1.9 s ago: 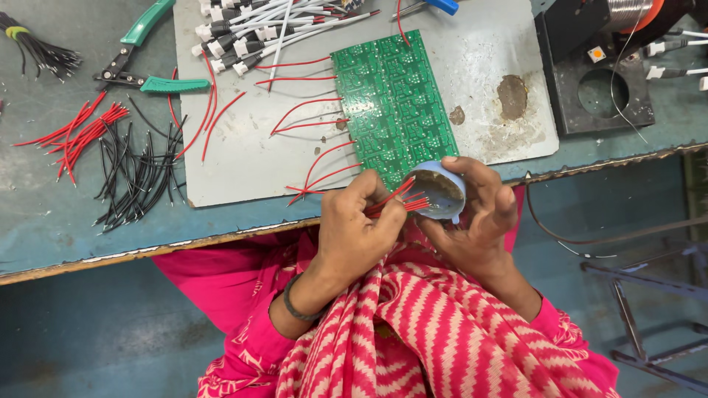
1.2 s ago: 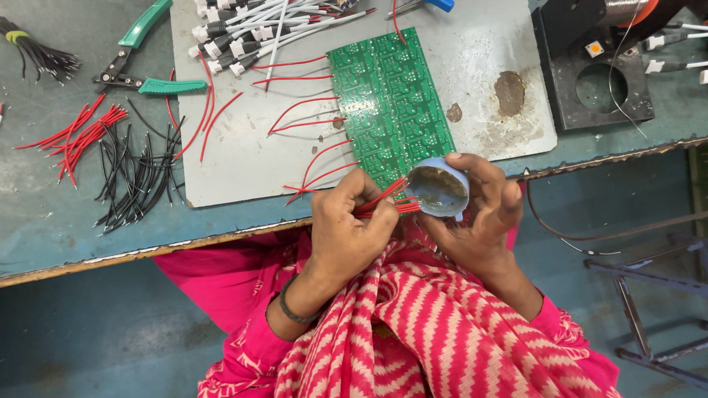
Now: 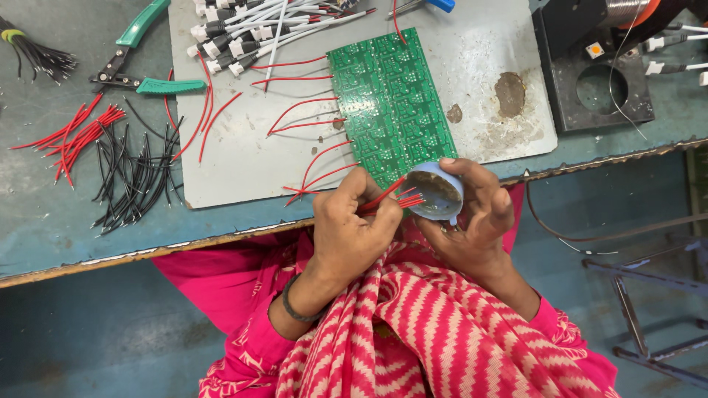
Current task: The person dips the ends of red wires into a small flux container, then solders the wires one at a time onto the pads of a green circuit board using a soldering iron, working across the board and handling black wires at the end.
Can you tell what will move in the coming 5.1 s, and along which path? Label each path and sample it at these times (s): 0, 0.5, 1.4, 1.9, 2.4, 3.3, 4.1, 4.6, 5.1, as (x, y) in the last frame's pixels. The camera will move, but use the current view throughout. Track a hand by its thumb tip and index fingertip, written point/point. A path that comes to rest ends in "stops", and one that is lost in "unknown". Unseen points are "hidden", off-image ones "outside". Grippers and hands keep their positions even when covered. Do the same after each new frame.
small blue flux container: (433, 192) (451, 181) (437, 189) (444, 180) (442, 180) (425, 186) stops
bunch of red wires: (389, 198) (376, 203) (372, 213) (375, 208) (379, 199) (379, 193) stops
left hand: (390, 194)/(373, 204) (380, 200)/(372, 201) (381, 216)/(379, 202) (385, 211)/(382, 200) (385, 197)/(379, 199) (384, 189)/(368, 200) stops
right hand: (415, 205)/(501, 197) (428, 202)/(540, 153) (419, 209)/(519, 157) (425, 200)/(524, 154) (426, 200)/(518, 154) (410, 199)/(491, 184) (407, 199)/(484, 189) (405, 201)/(476, 192) (406, 200)/(483, 185)

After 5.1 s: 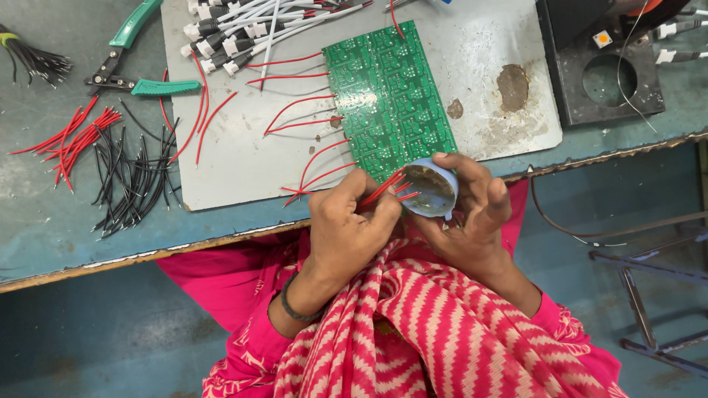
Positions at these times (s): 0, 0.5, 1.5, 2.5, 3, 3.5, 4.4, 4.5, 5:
small blue flux container: (427, 189) (427, 189) (432, 188) (412, 202) (411, 203) (415, 200) (408, 203) stops
bunch of red wires: (383, 193) (382, 194) (382, 198) (381, 210) stops
left hand: (389, 191)/(373, 199) (388, 189)/(374, 201) (389, 195)/(378, 200) (386, 213)/(374, 213) (383, 216)/(376, 209) (387, 214)/(373, 214) stops
right hand: (409, 202)/(497, 186) (410, 203)/(496, 185) (413, 212)/(515, 168) (399, 223)/(496, 182) (398, 227)/(505, 165) (400, 224)/(516, 160) (394, 230)/(499, 163) stops

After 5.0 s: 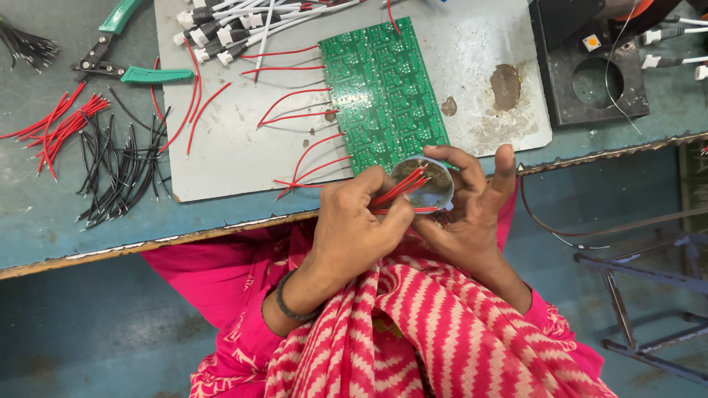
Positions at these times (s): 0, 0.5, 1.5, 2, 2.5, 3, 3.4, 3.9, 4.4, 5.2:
small blue flux container: (421, 186) (422, 184) (426, 182) (420, 185) (426, 182) (436, 181) (436, 180) (428, 183) stops
bunch of red wires: (397, 191) (394, 192) (390, 187) (391, 186) (386, 186) (367, 189) (371, 190) (374, 192) (385, 191) (383, 191)
left hand: (402, 198)/(388, 198) (399, 198)/(384, 199) (397, 190)/(383, 191) (402, 189)/(387, 188) (395, 189)/(387, 187) (368, 195)/(366, 183) (373, 197)/(370, 184) (381, 194)/(379, 172) (390, 194)/(387, 171) (390, 193)/(385, 172)
right hand: (407, 210)/(508, 149) (407, 210)/(507, 148) (411, 209)/(507, 144) (407, 210)/(507, 149) (409, 209)/(510, 147) (419, 210)/(528, 143) (422, 211)/(534, 140) (413, 211)/(523, 146) (415, 214)/(516, 149) (413, 212)/(518, 151)

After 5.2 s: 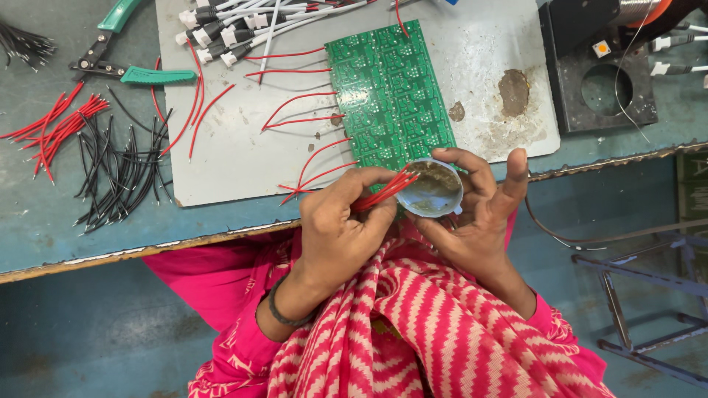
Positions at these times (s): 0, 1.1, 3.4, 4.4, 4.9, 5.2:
small blue flux container: (429, 188) (534, 136) (478, 96) stops
bunch of red wires: (385, 192) (292, 177) (347, 213) (372, 230) (362, 222) (355, 222)
blue-handled soldering iron: hidden hidden hidden (564, 173) (686, 137) outside
left hand: (391, 195)/(387, 174) (304, 181)/(307, 182) (350, 221)/(347, 209) (366, 234)/(360, 220) (359, 228)/(355, 213) (355, 225)/(350, 213)
right hand: (413, 212)/(521, 154) (499, 164)/(632, 123) unknown

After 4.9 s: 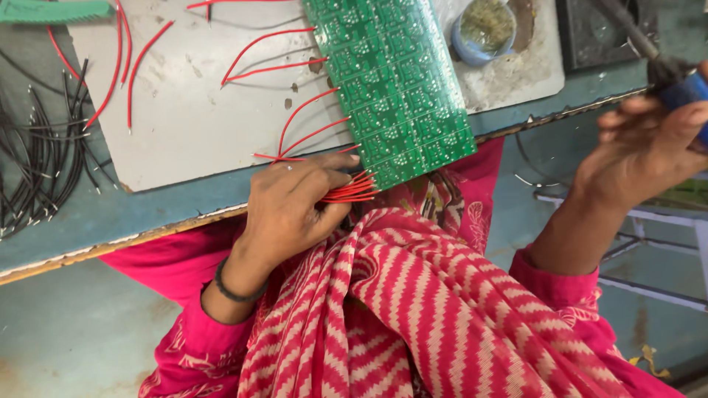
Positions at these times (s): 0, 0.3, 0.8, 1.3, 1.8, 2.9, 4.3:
bunch of red wires: (347, 190) (340, 191) (304, 193) (299, 195) (299, 197) (308, 185) (347, 188)
blue-handled soldering iron: (667, 73) (691, 78) outside (685, 151) (688, 146) (679, 126) (535, 123)
left hand: (344, 197)/(338, 181) (339, 195)/(334, 182) (313, 192)/(308, 181) (307, 193)/(302, 181) (306, 194)/(299, 183) (315, 184)/(312, 173) (339, 185)/(339, 171)
right hand: (703, 116)/(674, 94) outside/(663, 110) outside outside/(703, 146) outside/(704, 142) outside/(688, 139) (589, 115)/(565, 124)

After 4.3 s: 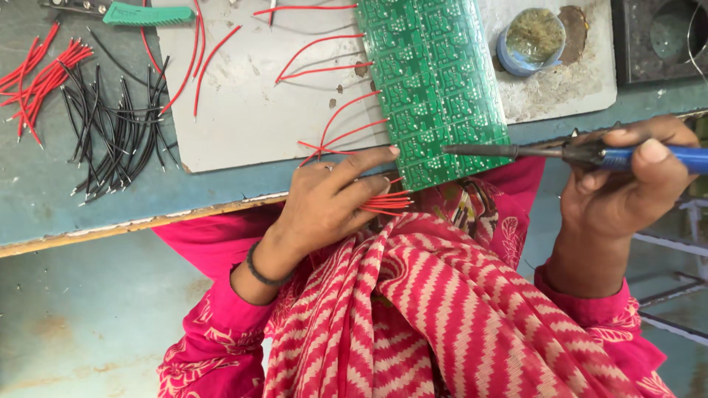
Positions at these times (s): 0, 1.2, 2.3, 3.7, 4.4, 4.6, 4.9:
bunch of red wires: (384, 202) (397, 202) (401, 205) (398, 197) stops
blue-handled soldering iron: (592, 155) (554, 192) (551, 198) (573, 193) (558, 193) stops
right hand: (658, 152)/(628, 160) (588, 183)/(603, 170) (572, 200)/(570, 188) (604, 188)/(610, 180) (577, 194)/(584, 180) (582, 197)/(591, 182) (579, 194)/(604, 174)

